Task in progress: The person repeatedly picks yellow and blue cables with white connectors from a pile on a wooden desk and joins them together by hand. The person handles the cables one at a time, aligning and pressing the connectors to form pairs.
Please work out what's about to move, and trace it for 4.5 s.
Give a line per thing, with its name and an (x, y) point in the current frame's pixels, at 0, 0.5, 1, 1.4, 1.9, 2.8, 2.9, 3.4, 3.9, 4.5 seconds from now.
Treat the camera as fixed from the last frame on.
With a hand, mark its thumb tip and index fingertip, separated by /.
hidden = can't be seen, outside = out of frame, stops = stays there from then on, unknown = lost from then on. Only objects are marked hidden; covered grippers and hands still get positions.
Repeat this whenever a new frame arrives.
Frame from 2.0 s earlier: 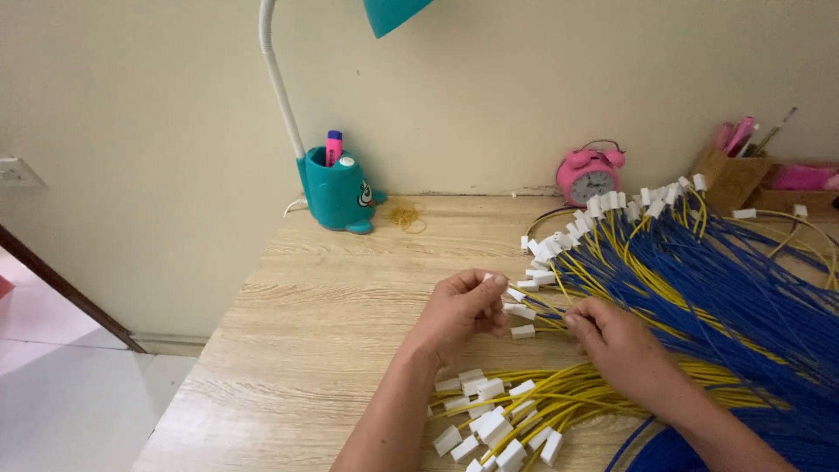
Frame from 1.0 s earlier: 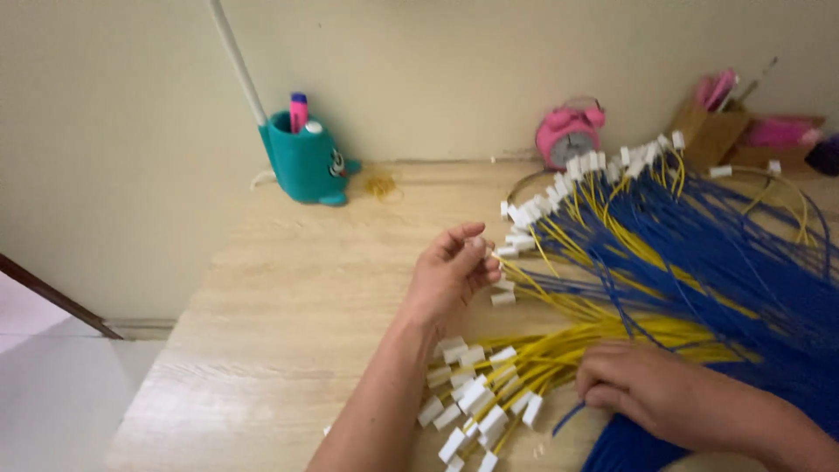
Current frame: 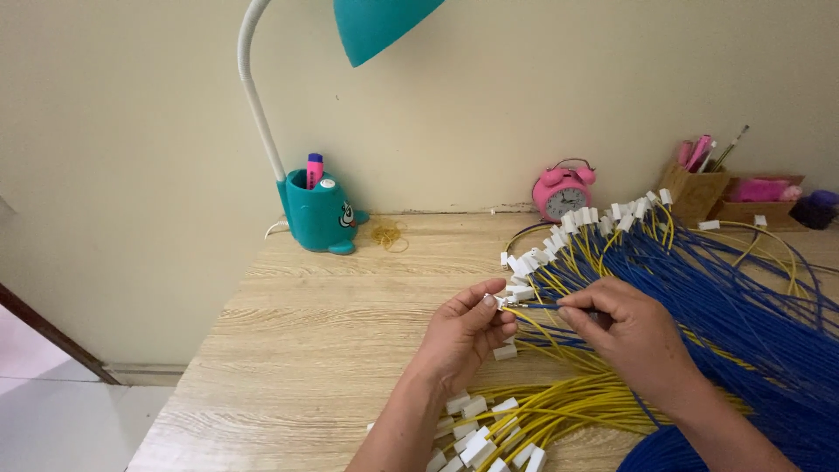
yellow cable with white connector: (544, 332) (546, 333) (546, 335) (550, 343) (548, 354) (528, 336) hidden hidden hidden hidden
blue cable: (554, 307) (554, 308) (553, 312) (548, 319) (560, 333) (536, 321) (537, 322) hidden hidden hidden
left hand: (494, 299)/(503, 285) (495, 299)/(504, 286) (496, 300)/(502, 286) (508, 310)/(511, 293) (512, 314)/(521, 297) (510, 316)/(522, 324) (504, 313)/(518, 320) (495, 305)/(512, 313) (486, 297)/(497, 283) (490, 301)/(492, 286)
right hand: (565, 312)/(559, 311) (562, 313)/(559, 315) (563, 315)/(561, 319) (546, 323)/(541, 316) (542, 324)/(541, 328) (536, 362)/(529, 358) (530, 386)/(530, 382) (530, 358)/(532, 365) (540, 342)/(538, 361) outside

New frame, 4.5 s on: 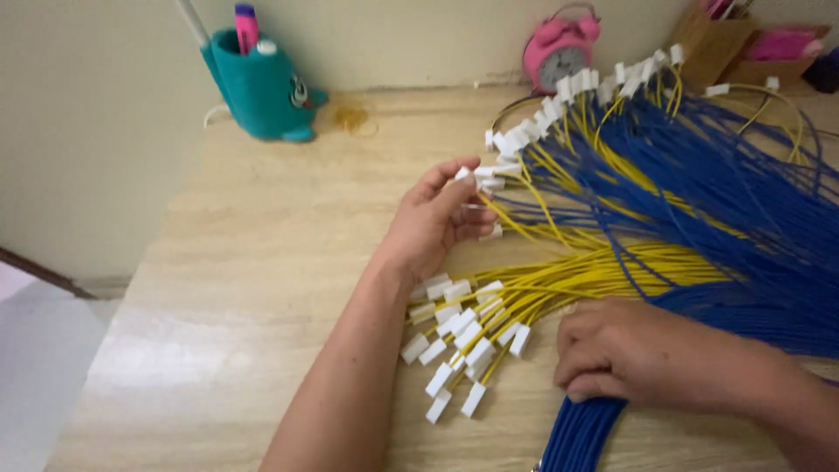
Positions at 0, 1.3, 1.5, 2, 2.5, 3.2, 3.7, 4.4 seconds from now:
yellow cable with white connector: (520, 229) (525, 225) (527, 225) (527, 229) (522, 226) (529, 223) (509, 210) hidden
blue cable: (568, 397) (538, 195) (538, 198) (533, 206) (527, 201) (531, 198) (508, 194) hidden
left hand: (473, 182)/(476, 166) (471, 179)/(474, 180) (471, 180)/(472, 182) (477, 187)/(479, 190) (478, 190)/(481, 190) (490, 191)/(491, 189) (467, 181)/(467, 176) (471, 170)/(493, 178)
right hand: (558, 399)/(565, 395) (553, 200)/(551, 201) (550, 203)/(551, 202) (525, 200)/(522, 197) (521, 193)/(515, 194) (524, 190)/(526, 197) (508, 218)/(503, 215) (503, 285)/(513, 276)

